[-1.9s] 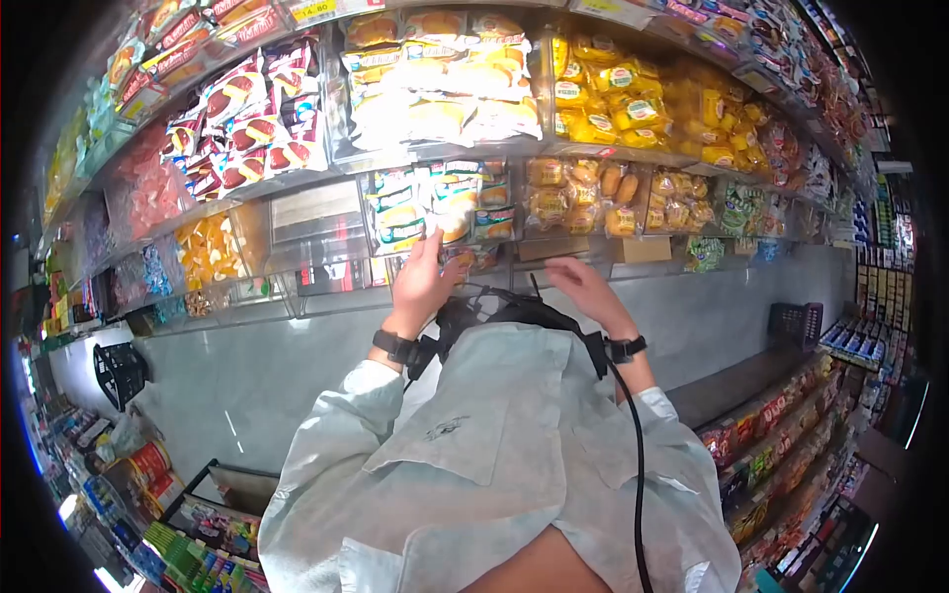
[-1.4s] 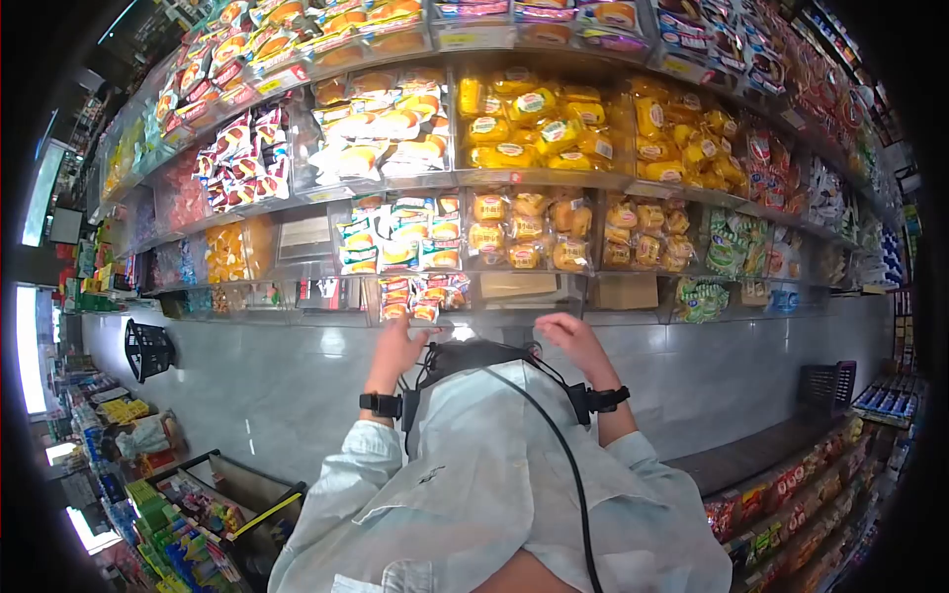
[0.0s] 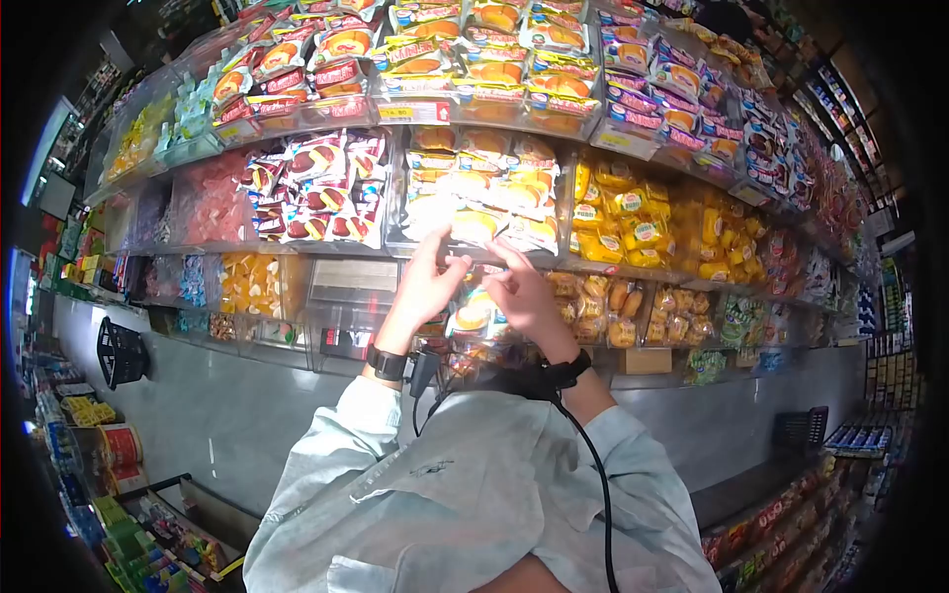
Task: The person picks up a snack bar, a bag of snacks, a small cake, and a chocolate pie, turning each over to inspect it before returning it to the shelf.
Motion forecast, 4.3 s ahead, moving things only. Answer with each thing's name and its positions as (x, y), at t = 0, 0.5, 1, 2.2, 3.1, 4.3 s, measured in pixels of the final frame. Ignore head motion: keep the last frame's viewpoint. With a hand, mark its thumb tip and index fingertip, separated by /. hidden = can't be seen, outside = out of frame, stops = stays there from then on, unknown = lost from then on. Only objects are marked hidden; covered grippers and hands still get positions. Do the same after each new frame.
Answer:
yellow and white wrapped small cake: (474, 227) (484, 259) (578, 358) (545, 458) (535, 523) (487, 491)
left hand: (463, 261)/(446, 226) (457, 268)/(452, 272) (567, 357)/(552, 352) (537, 478)/(533, 472) (520, 522)/(522, 518) (452, 491)/(457, 489)
right hand: (492, 284)/(490, 250) (507, 284)/(508, 277) (599, 395)/(617, 363) (565, 479)/(563, 448) (546, 558)/(546, 531) (494, 525)/(492, 499)

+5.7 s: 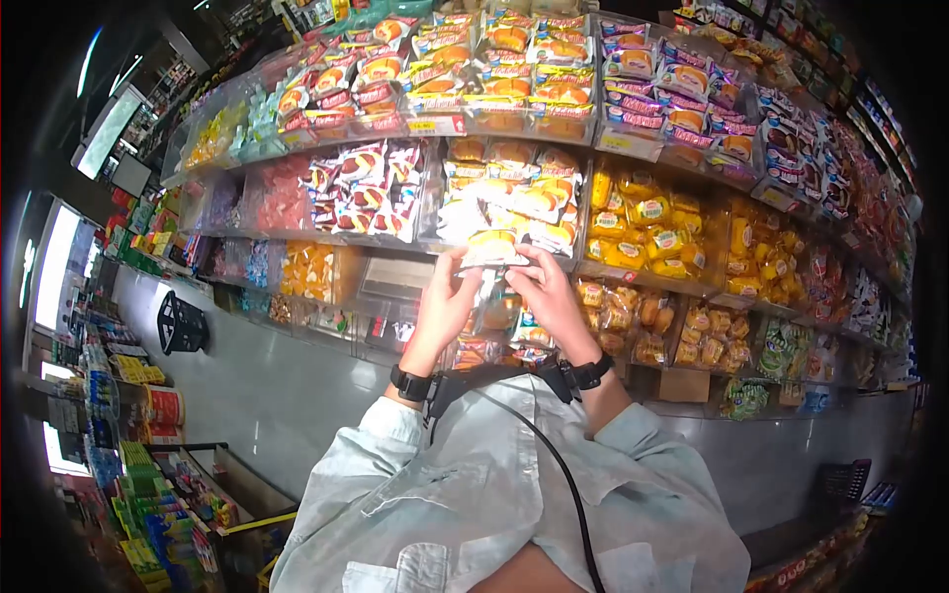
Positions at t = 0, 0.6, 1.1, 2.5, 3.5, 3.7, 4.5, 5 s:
yellow and white wrapped small cake: (492, 248) (496, 228) stops
purple and white wrapped chocolate pie: (360, 163) (360, 163) (360, 163) (360, 163) (360, 163) (365, 166) (358, 227) (452, 404)
left hand: (476, 274)/(463, 250) (481, 278)/(461, 232) (347, 405)/(349, 398) (406, 450)/(408, 431) (333, 195)/(317, 161) (346, 192)/(327, 159) (319, 261)/(316, 227) (400, 418)/(398, 371)
right hand: (510, 277)/(517, 248) (498, 271)/(518, 229) (510, 396)/(514, 391) (490, 477)/(495, 468) (375, 240)/(381, 225) (358, 194)/(375, 167) (355, 237)/(357, 227) (449, 452)/(486, 440)

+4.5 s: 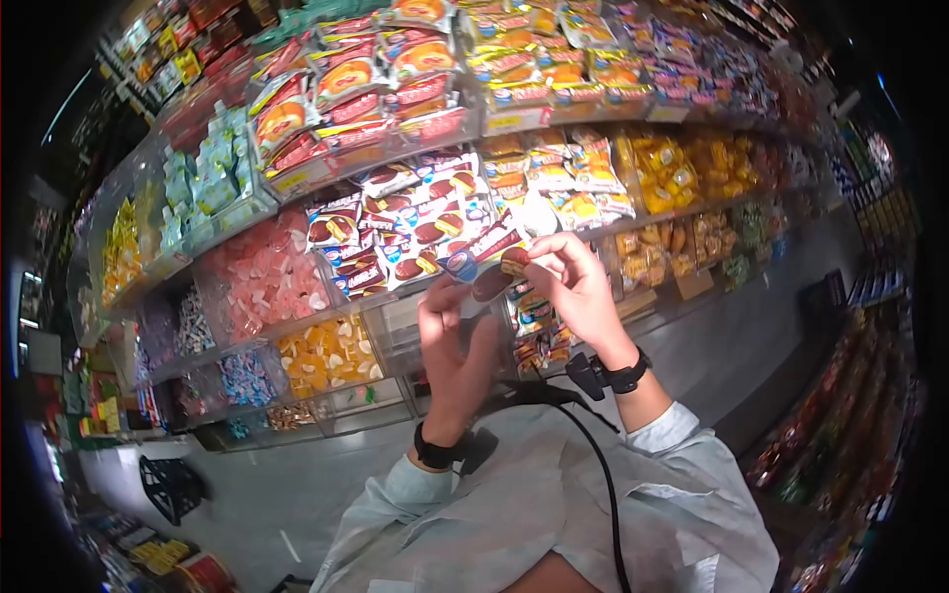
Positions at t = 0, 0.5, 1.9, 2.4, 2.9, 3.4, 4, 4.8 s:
purple and white wrapped chocolate pie: (491, 261) (687, 369) (672, 401) (629, 400) (633, 372) (644, 390) (562, 355) (393, 226)
left hand: (488, 322)/(453, 281) (692, 400)/(689, 363) (679, 406)/(680, 385) (620, 378)/(622, 364) (633, 362)/(631, 355) (643, 394)/(638, 392) (551, 373)/(545, 362) (384, 276)/(359, 246)
right hand: (531, 271)/(532, 257) (711, 399)/(730, 370) (689, 429)/(684, 415) (633, 432)/(625, 421) (658, 402)/(653, 373) (680, 391)/(669, 375) (607, 365)/(599, 347) (402, 266)/(407, 211)

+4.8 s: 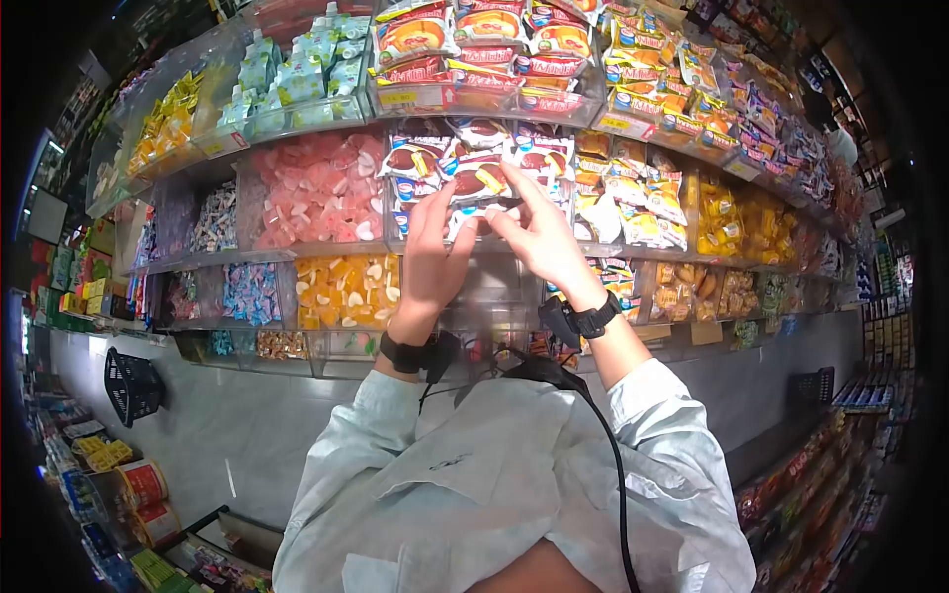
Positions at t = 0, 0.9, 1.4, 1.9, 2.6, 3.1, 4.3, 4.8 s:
purple and white wrapped chocolate pie: (480, 179) (513, 159) (513, 159) (513, 159) hidden hidden hidden hidden
left hand: (467, 221)/(451, 184) (439, 282)/(433, 266) (581, 326)/(579, 315) (689, 452)/(690, 447) (764, 450)/(762, 448) (777, 411)/(777, 408) (796, 357)/(793, 354) (760, 347)/(758, 343)
right hand: (493, 217)/(508, 167) (688, 360)/(682, 349) (691, 429)/(689, 423) (616, 530)/(613, 532) (646, 529)/(643, 529) (700, 499)/(696, 497) (750, 423)/(745, 425) (758, 397)/(754, 400)

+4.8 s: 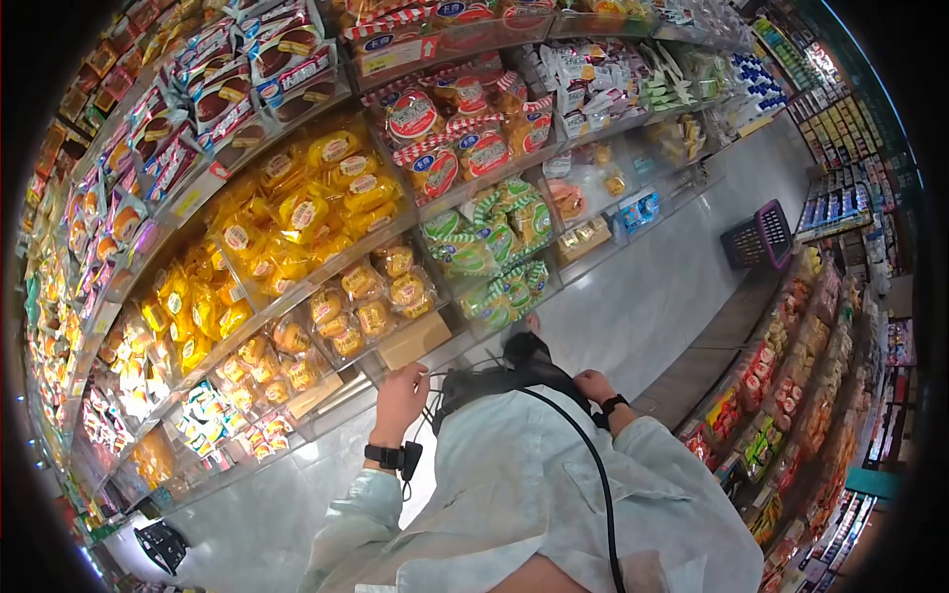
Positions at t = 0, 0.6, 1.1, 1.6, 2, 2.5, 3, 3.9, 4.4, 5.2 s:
snack bag with red and white striped edges: (531, 129) (531, 129) (535, 127) (552, 151) (499, 294) (493, 353) (573, 355) (706, 367) (712, 364) (573, 358)
left hand: (427, 377)/(424, 371) (521, 213)/(516, 196) (566, 154)/(547, 124) (576, 185)/(555, 149) (503, 332)/(465, 296) (488, 380)/(444, 344) (575, 376)/(534, 336) (714, 390)/(707, 371) (720, 391)/(713, 368) (560, 390)/(542, 370)
right hand: (576, 378)/(576, 380) (571, 256)/(566, 255) (583, 152)/(573, 128) (585, 169)/(585, 133) (524, 298)/(512, 276) (514, 367)/(510, 346) (599, 371)/(599, 356) (729, 385)/(722, 372) (727, 373)/(719, 366) (592, 380)/(591, 353)

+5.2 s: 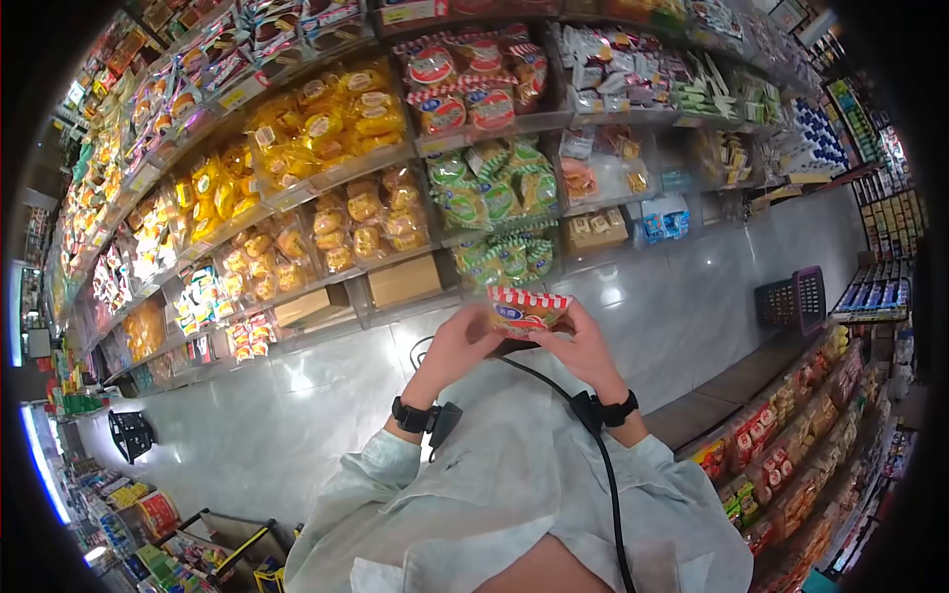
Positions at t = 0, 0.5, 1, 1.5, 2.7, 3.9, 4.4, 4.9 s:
snack bag with red and white striped edges: (526, 313) (512, 250) (527, 112) (534, 87) stops
left hand: (499, 336)/(490, 314) (483, 278)/(468, 266) (534, 151)/(510, 124) (551, 125)/(530, 99) (464, 318)/(461, 306) (495, 409)/(487, 395) (426, 427)/(424, 413) (322, 413)/(321, 405)
right hand: (534, 335)/(542, 308) (520, 267)/(525, 243) (561, 120)/(567, 99) (564, 114)/(564, 87) (511, 325)/(508, 317) (612, 424)/(616, 424) (553, 359)/(554, 359) (505, 382)/(504, 384)

